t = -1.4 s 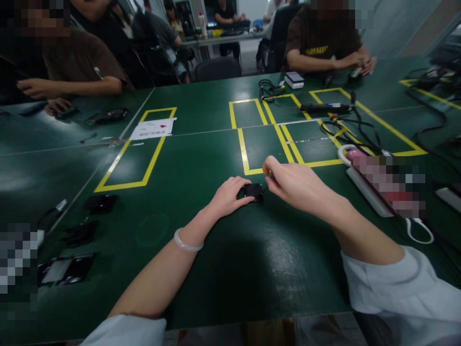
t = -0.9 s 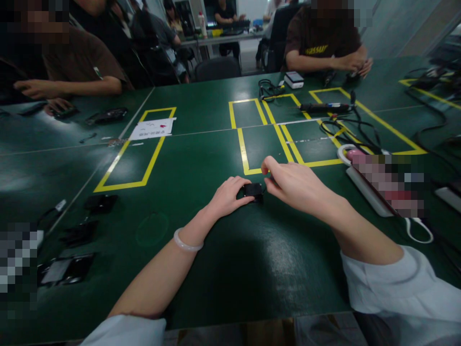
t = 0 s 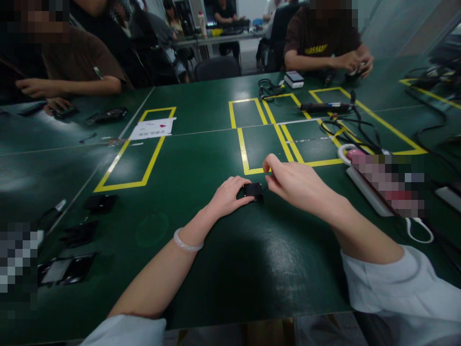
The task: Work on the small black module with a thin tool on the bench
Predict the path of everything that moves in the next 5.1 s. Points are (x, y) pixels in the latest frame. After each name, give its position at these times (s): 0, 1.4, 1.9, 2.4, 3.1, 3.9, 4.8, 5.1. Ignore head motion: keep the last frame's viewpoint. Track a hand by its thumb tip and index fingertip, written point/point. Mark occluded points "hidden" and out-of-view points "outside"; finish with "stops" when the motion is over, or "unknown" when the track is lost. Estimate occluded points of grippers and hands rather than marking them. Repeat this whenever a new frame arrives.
right hand: (268, 176)/(266, 170) (263, 180)/(266, 175) (264, 180)/(266, 178) (265, 180)/(267, 178) (263, 180)/(270, 179) (265, 178)/(266, 175) (261, 176)/(268, 176) (267, 176)/(265, 173)

